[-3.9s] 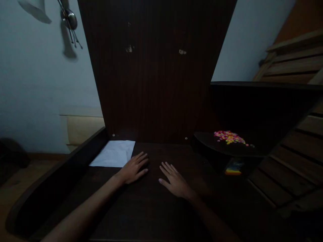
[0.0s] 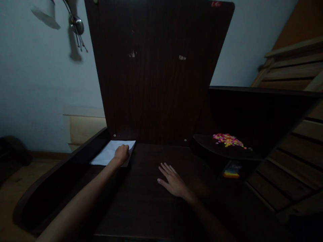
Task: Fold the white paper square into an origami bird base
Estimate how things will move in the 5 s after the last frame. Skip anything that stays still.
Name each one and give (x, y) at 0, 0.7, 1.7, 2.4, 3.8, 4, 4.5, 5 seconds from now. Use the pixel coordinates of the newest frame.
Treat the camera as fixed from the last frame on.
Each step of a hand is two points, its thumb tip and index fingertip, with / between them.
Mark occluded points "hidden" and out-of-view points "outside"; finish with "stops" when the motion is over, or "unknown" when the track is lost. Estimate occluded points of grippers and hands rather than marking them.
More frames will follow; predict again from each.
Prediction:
white paper square: (114, 151) (153, 138) (156, 162) (154, 156) (157, 155) (158, 156) (160, 163) (161, 173)
left hand: (127, 153)/(128, 151) (144, 134)/(143, 135) (145, 155)/(145, 157) (141, 152)/(141, 153) (139, 152)/(138, 152) (139, 152)/(137, 151) (137, 155)/(138, 153) (144, 173)/(145, 165)
right hand: (158, 181)/(158, 167) (172, 158)/(167, 153) (170, 163)/(168, 162) (173, 162)/(171, 160) (178, 159)/(179, 158) (180, 157)/(180, 156) (185, 155)/(185, 154) (179, 155)/(181, 155)

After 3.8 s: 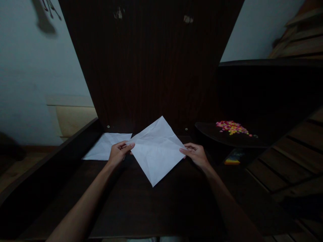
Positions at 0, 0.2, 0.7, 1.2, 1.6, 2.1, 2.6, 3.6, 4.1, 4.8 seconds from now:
white paper square: (157, 149) (158, 149) (161, 157) (163, 169) (164, 184) (159, 168) (154, 169) (156, 160) (157, 164) (162, 160)
left hand: (136, 145)/(134, 144) (136, 145)/(134, 143) (133, 148)/(135, 146) (142, 168)/(144, 159) (158, 174)/(162, 171) (157, 164)/(158, 160) (154, 158)/(153, 159) (151, 157)/(154, 156) (150, 156)/(149, 145) (159, 162)/(159, 162)
right hand: (180, 151)/(181, 149) (182, 148)/(182, 147) (188, 146)/(187, 145) (182, 147)/(183, 146) (174, 151)/(177, 150) (168, 158)/(166, 149) (165, 165)/(162, 163) (171, 153)/(170, 151) (171, 154)/(172, 152) (162, 160)/(163, 163)

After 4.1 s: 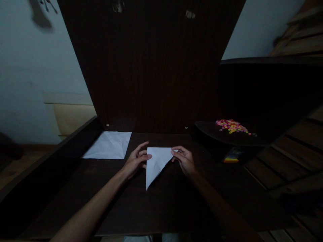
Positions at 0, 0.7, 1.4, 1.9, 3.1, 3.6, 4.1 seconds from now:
white paper square: (157, 162) (162, 158) (162, 163) (153, 146) (157, 155) (152, 148) (158, 164)
left hand: (150, 155)/(149, 144) (159, 160)/(159, 160) (156, 157)/(156, 163) (146, 149)/(148, 151) (160, 163)/(158, 166) (151, 151)/(150, 156) (156, 161)/(154, 166)
right hand: (171, 152)/(172, 150) (162, 158)/(163, 161) (162, 160)/(160, 160) (163, 158)/(163, 157) (176, 147)/(167, 150) (176, 149)/(166, 152) (164, 162)/(161, 156)

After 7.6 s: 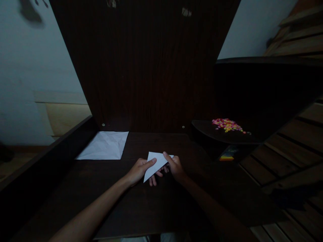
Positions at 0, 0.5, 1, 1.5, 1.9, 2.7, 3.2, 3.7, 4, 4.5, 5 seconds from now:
white paper square: (155, 163) (155, 164) (154, 167) (156, 165) (157, 163) (153, 149) (151, 151) (155, 156) (154, 158) (156, 160) (156, 161)
left hand: (157, 159)/(160, 171) (157, 160)/(161, 171) (154, 157)/(157, 167) (160, 169)/(161, 174) (161, 172)/(163, 172) (150, 153)/(147, 156) (146, 150)/(143, 156) (147, 150)/(145, 160) (147, 150)/(145, 160) (144, 150)/(144, 161) (143, 148)/(145, 161)
right hand: (163, 152)/(163, 167) (163, 151)/(161, 166) (160, 155)/(162, 170) (165, 151)/(165, 166) (157, 159)/(158, 167) (161, 155)/(162, 158) (156, 160)/(157, 164) (156, 163)/(156, 163) (157, 160)/(156, 161) (157, 162)/(158, 164) (159, 158)/(163, 161)

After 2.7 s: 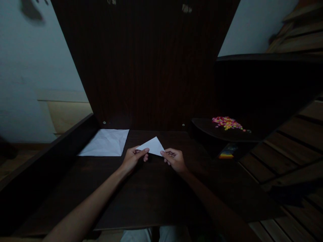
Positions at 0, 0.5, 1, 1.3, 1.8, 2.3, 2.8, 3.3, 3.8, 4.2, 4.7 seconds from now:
white paper square: (153, 147) (151, 148) (155, 153) (155, 155) (156, 157) (156, 158) (159, 157) (157, 155) (157, 155) (159, 154) (161, 155)
left hand: (150, 150)/(148, 153) (146, 148)/(144, 153) (147, 147)/(145, 157) (147, 147)/(145, 157) (144, 147)/(144, 157) (144, 145)/(145, 157) (149, 154)/(149, 146) (150, 151)/(148, 155) (150, 151)/(148, 150) (154, 165)/(155, 148) (152, 155)/(154, 149)
right hand: (161, 152)/(162, 155) (156, 157)/(157, 160) (156, 159)/(156, 160) (157, 157)/(156, 158) (157, 158)/(158, 161) (159, 154)/(163, 158) (163, 152)/(165, 156) (164, 150)/(162, 154) (162, 151)/(162, 155) (164, 149)/(164, 153) (166, 148)/(164, 151)

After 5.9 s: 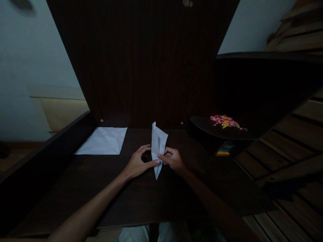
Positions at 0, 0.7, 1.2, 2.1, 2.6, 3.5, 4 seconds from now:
white paper square: (158, 148) (152, 142) (151, 142) (160, 145) (160, 146) (152, 151) (154, 151)
left hand: (158, 162)/(155, 150) (140, 144)/(136, 140) (137, 142)/(133, 137) (146, 158)/(149, 147) (143, 158)/(147, 145) (150, 162)/(149, 150) (155, 153)/(151, 146)
right hand: (158, 155)/(163, 158) (161, 149)/(164, 152) (174, 142)/(174, 142) (174, 143)/(174, 141) (171, 148)/(171, 144) (158, 158)/(159, 146) (162, 151)/(160, 146)

